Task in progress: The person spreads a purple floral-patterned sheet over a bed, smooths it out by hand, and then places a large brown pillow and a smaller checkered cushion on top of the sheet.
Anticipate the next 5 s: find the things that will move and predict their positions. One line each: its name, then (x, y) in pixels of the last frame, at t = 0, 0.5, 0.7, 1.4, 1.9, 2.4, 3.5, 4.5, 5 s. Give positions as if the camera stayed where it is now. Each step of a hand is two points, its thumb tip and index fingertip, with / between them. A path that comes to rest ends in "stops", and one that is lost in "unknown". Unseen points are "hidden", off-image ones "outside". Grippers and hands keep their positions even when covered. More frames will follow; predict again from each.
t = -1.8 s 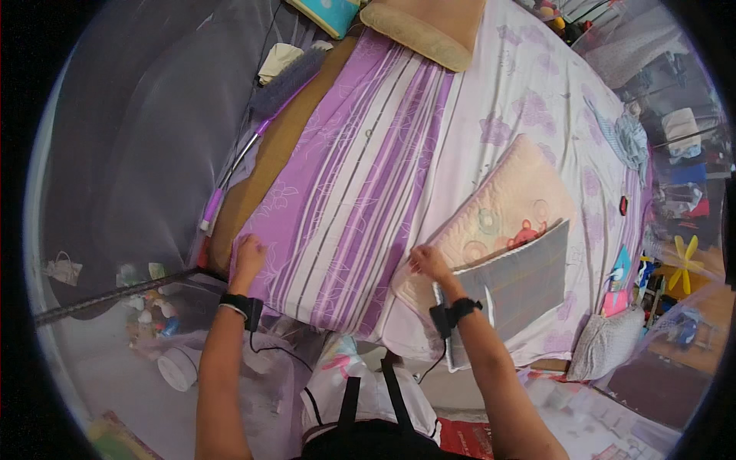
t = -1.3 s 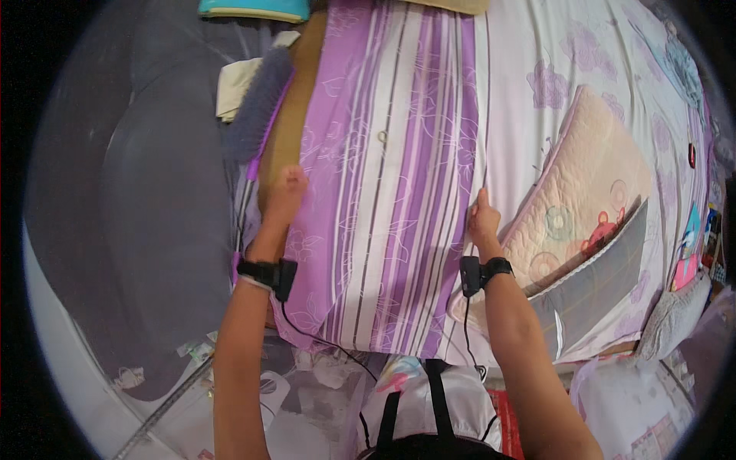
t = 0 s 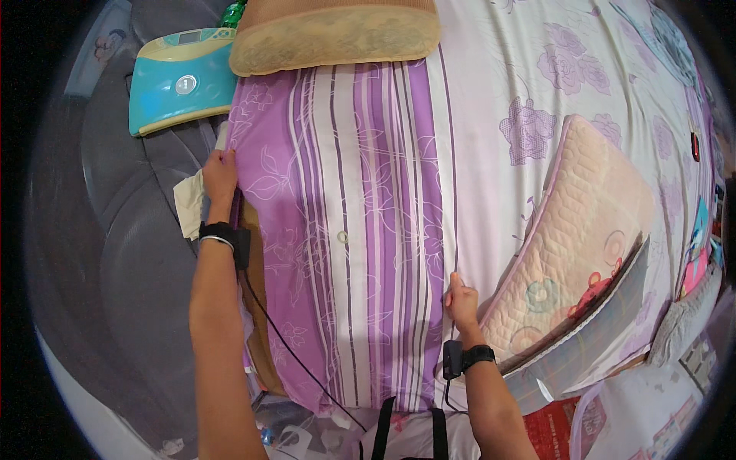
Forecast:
purple floral bed sheet: (466, 207) (451, 214) (456, 213) (439, 240) (439, 249) (452, 268) (489, 273) stops
gray checkered cushion: (589, 339) (589, 339) (589, 339) (589, 339) (589, 339) (589, 339) (589, 339) (593, 322) (542, 291)
peach quilted pillow mat: (569, 236) (569, 236) (569, 236) (569, 236) (569, 236) (569, 236) (569, 236) (558, 183) (613, 166)
left hand: (234, 147)/(225, 151) (248, 173)/(235, 165) (270, 246)/(256, 237) (311, 270)/(299, 256) (327, 292)/(320, 293) (341, 365)/(338, 366) (382, 349)/(378, 355) (509, 346)/(504, 339) (466, 319)/(461, 315)
right hand: (455, 272)/(451, 300) (459, 273)/(454, 300) (458, 271)/(454, 299) (462, 267)/(458, 293) (463, 265)/(458, 292) (462, 261)/(457, 286) (581, 378)/(574, 374) (616, 374)/(612, 357) (580, 347)/(582, 336)

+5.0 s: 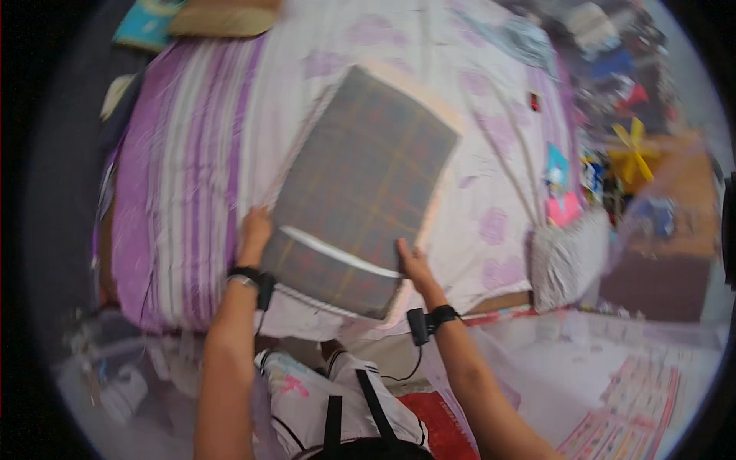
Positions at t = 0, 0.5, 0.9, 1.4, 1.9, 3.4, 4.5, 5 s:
purple floral bed sheet: (287, 103) (287, 103) (287, 103) (287, 103) (317, 155) (412, 179) (433, 199) (444, 152)
gray checkered cushion: (359, 193) (406, 188) (440, 183) (154, 173) (169, 165) stops
peach quilted pillow mat: (423, 98) (369, 138) (398, 100) (226, 199) (233, 167) stops
left hand: (281, 204)/(279, 207) (336, 208)/(335, 209) (244, 170)/(241, 171) (75, 235)/(78, 236) (168, 280)/(170, 279) (284, 370)/(282, 374) (397, 391)/(395, 398) (413, 387)/(412, 393)
right hand: (412, 241)/(422, 250) (428, 238)/(423, 246) (410, 251)/(395, 253) (227, 244)/(239, 223) (268, 334)/(278, 320) (489, 391)/(499, 379) (488, 301)/(487, 284) (485, 334)/(481, 331)

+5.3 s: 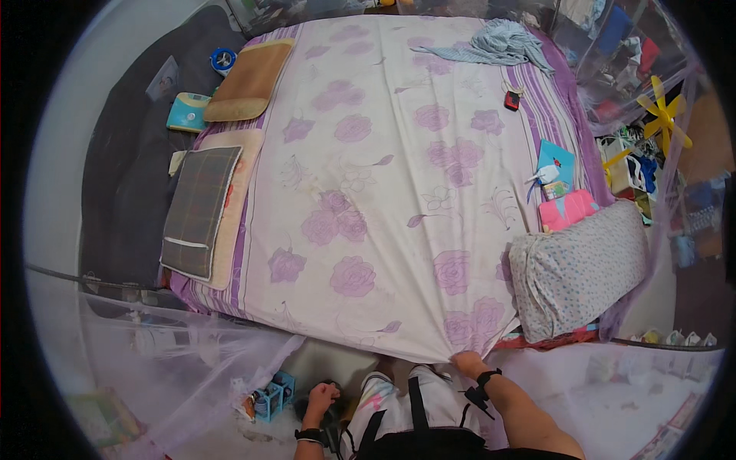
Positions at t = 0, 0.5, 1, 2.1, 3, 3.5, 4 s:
purple floral bed sheet: (379, 178) (397, 187) (405, 193) (406, 156) stops
sheer purple mosquito net: (609, 385) (609, 385) (609, 385) (555, 407) (322, 258) (285, 292) (275, 251)
left hand: (333, 381)/(336, 389) (342, 385)/(343, 391) (344, 377)/(345, 380) (335, 397)/(339, 399) (286, 421)/(289, 422) (244, 396)/(248, 396) (211, 392)/(214, 392)
right hand: (457, 361)/(455, 360) (470, 334)/(476, 333) (453, 347)/(456, 346) (494, 384)/(482, 378) (364, 327)/(370, 326) (272, 337)/(286, 339) (274, 258)/(284, 273)

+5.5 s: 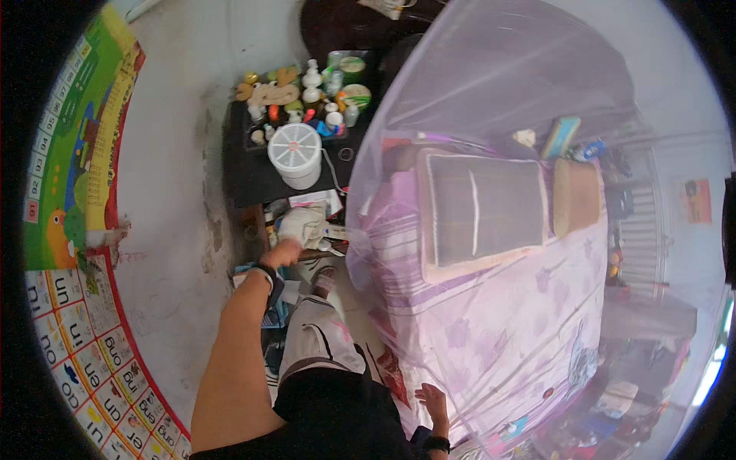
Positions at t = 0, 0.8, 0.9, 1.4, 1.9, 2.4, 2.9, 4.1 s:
sheer purple mosquito net: (460, 333) (496, 386) (472, 406) (485, 407) outside stops
left hand: (288, 249)/(285, 249) outside (468, 453)/(479, 453) (449, 435)/(453, 431) outside outside outside outside
right hand: (422, 382)/(418, 382) (423, 435)/(421, 431) (416, 440)/(412, 437) (333, 459)/(326, 455) outside outside outside outside

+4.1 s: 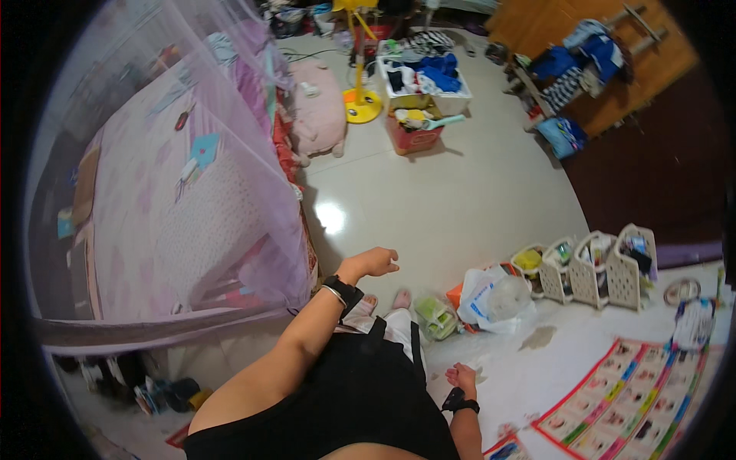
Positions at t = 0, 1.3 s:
left hand: (396, 266)/(393, 258) (309, 212)/(311, 219)
right hand: (456, 360)/(454, 363) (429, 166)/(432, 172)

